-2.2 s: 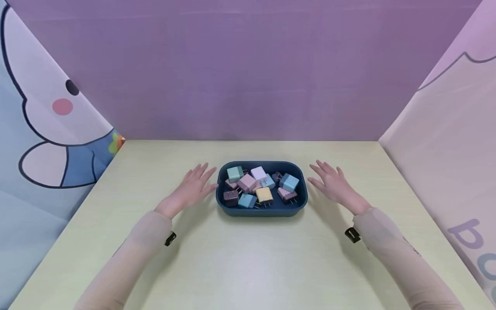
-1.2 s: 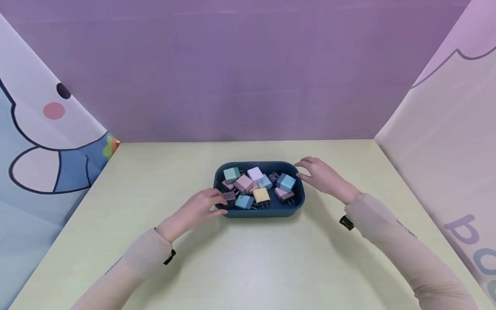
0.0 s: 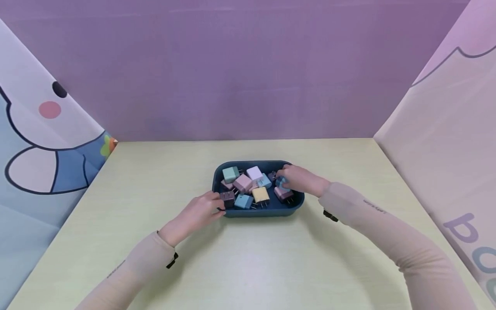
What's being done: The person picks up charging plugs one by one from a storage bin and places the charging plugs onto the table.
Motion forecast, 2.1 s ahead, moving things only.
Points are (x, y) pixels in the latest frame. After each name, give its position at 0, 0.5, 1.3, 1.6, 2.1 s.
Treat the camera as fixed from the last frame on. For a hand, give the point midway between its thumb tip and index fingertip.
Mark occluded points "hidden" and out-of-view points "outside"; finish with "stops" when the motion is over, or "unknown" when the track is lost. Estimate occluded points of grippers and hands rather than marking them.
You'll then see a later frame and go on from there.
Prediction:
blue charging plug: (281, 183) (281, 182) (284, 172) (293, 162) (306, 160)
right hand: (278, 182) (278, 183) (281, 174) (291, 164) (302, 157)

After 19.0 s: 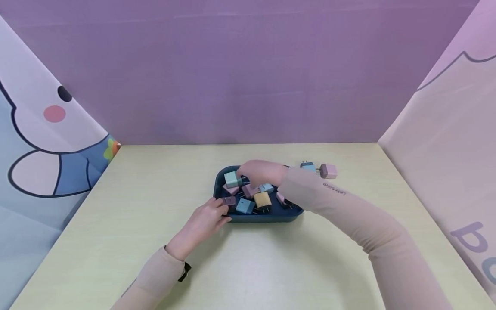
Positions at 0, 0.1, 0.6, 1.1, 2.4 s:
pink and purple charging plug: (229, 202) (229, 202) (229, 202) (228, 200) (231, 188)
right hand: (242, 185) (239, 187) (229, 198) (226, 206) (228, 189)

